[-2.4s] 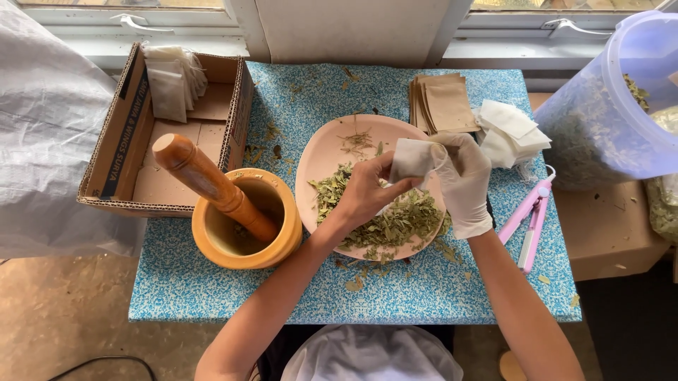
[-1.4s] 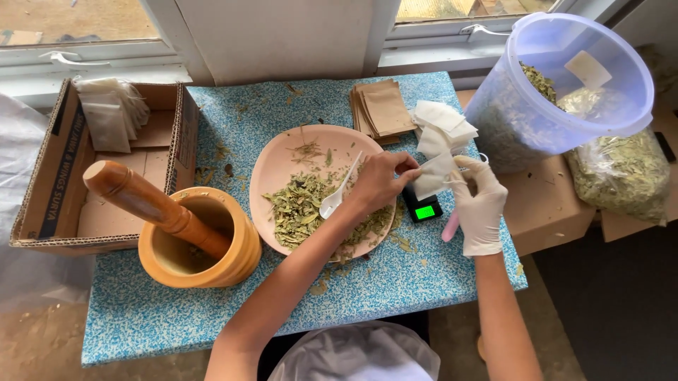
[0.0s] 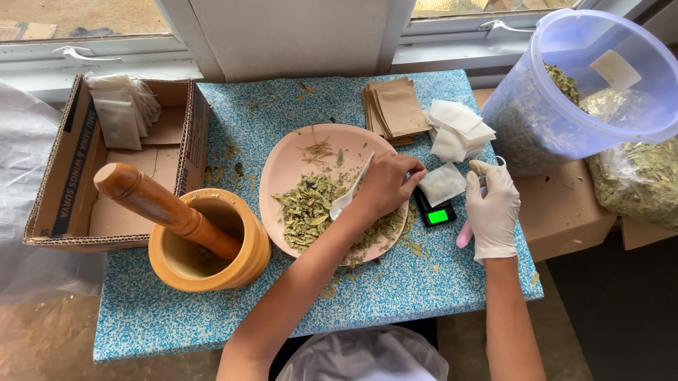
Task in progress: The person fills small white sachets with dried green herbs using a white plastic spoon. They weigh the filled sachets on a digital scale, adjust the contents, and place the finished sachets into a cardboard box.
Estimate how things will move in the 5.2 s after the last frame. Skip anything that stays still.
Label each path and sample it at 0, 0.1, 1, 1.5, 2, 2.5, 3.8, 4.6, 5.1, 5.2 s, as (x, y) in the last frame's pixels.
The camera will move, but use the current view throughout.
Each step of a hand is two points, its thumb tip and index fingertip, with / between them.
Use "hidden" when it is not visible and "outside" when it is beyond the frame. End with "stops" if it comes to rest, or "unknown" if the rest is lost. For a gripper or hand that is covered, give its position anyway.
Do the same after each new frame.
small white sachet: (442, 184) (442, 184) (435, 183) (375, 156) (333, 156) (334, 165) (342, 146) (341, 150) (340, 152) (334, 151)
white plastic spoon: (352, 189) (352, 189) (352, 189) (352, 189) (358, 175) (373, 135) (370, 143) (369, 152) stops
left hand: (424, 174)/(424, 172) (424, 174)/(424, 172) (422, 168)/(424, 163) (370, 162)/(374, 167) (340, 156)/(336, 160) (346, 163)/(341, 164) (330, 150)/(332, 146) (323, 148)/(331, 148) (323, 149)/(330, 148) (317, 148)/(326, 148)
right hand: (472, 175)/(473, 164) (472, 175)/(473, 164) (453, 180)/(462, 159) (406, 142)/(396, 124) (367, 167)/(364, 166) (399, 134)/(395, 128) (389, 142)/(381, 138) (381, 148)/(375, 144) stops

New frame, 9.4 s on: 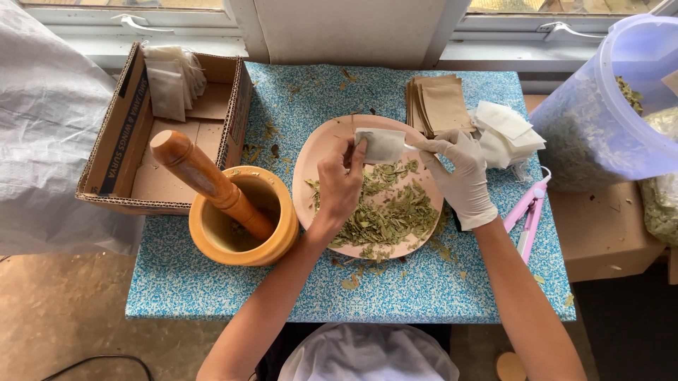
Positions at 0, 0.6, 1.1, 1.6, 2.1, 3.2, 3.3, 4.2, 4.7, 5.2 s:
small white sachet: (380, 144) (369, 142) (372, 141) (379, 142) (365, 138) (381, 147) (372, 146) (375, 141) (374, 139) (383, 141)
left hand: (363, 145)/(369, 147) (355, 138)/(363, 140) (356, 140)/(362, 142) (364, 143)/(370, 146) (350, 136)/(357, 137) (363, 144)/(368, 145) (355, 139)/(361, 143) (360, 139)/(366, 141) (357, 140)/(360, 136) (364, 142)/(370, 142)

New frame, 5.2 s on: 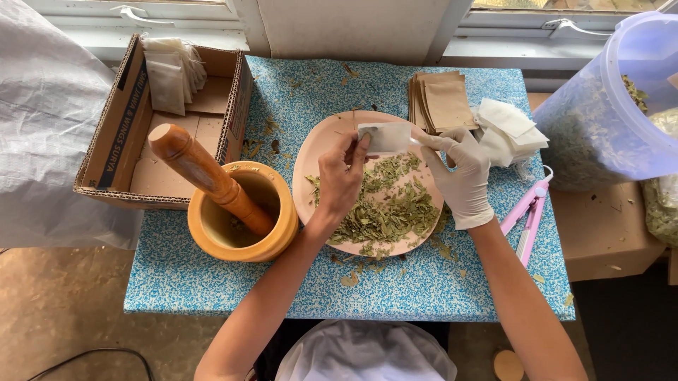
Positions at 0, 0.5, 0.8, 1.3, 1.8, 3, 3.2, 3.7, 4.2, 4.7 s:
small white sachet: (385, 138) (382, 141) (381, 144) (377, 145) (374, 145) (369, 137) (367, 136) (382, 140) (366, 141) (369, 136)
white plastic spoon: (416, 141) (413, 146) (410, 150) (407, 152) (404, 152) (407, 140) (406, 140) (410, 145) (403, 150) (405, 144)
left hand: (366, 138)/(372, 139) (363, 137)/(370, 140) (361, 138)/(368, 140) (358, 137)/(367, 141) (356, 136)/(366, 141) (352, 131)/(359, 135) (347, 130)/(356, 133) (362, 142)/(367, 134) (347, 131)/(356, 129) (348, 131)/(356, 132)
right hand: (425, 142)/(421, 132) (421, 146)/(418, 137) (418, 147)/(413, 140) (418, 149)/(411, 142) (418, 149)/(411, 143) (428, 144)/(421, 134) stops

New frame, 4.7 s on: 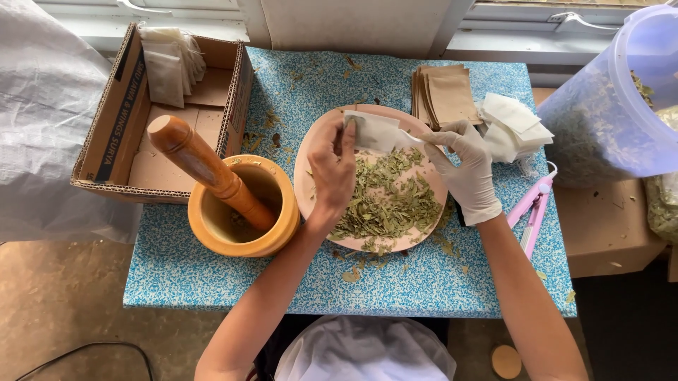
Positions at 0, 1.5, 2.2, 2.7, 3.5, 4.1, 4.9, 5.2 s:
small white sachet: (372, 130) (407, 140) (407, 157) (406, 160) (434, 152) (492, 182) (483, 182) (482, 184)
white plastic spoon: (410, 139) (399, 170) stops
left hand: (351, 125)/(359, 126) (392, 156)/(399, 156) (400, 157)/(403, 157) (401, 160)/(401, 166) (419, 171)/(412, 173) (472, 177)/(457, 179) (461, 172)/(453, 169) (458, 170)/(453, 169)
right hand: (426, 141)/(422, 133) (421, 148)/(428, 142) (426, 151)/(423, 153) (419, 152)/(421, 156) (451, 146)/(463, 127) (498, 183)/(513, 165) (510, 184)/(514, 176) (510, 180)/(509, 177)

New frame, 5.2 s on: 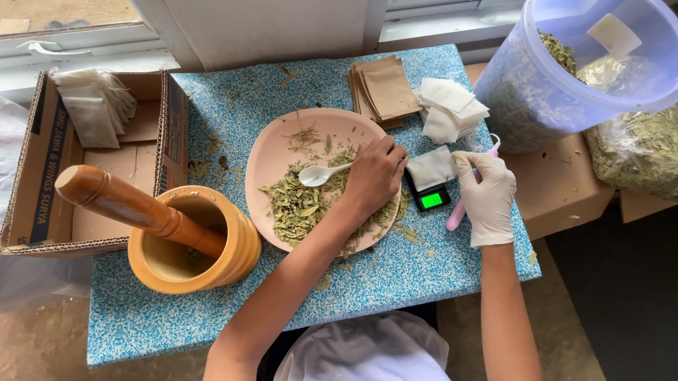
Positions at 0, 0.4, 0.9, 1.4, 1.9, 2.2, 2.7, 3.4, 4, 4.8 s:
left hand: (407, 158)/(404, 157) (409, 160)/(403, 162) (414, 161)/(399, 167) (413, 158)/(406, 159) (404, 156)/(404, 153) (405, 163)/(403, 159) (415, 170)/(402, 161) (419, 173)/(404, 160) (415, 194)/(403, 164) (416, 172)/(404, 159)

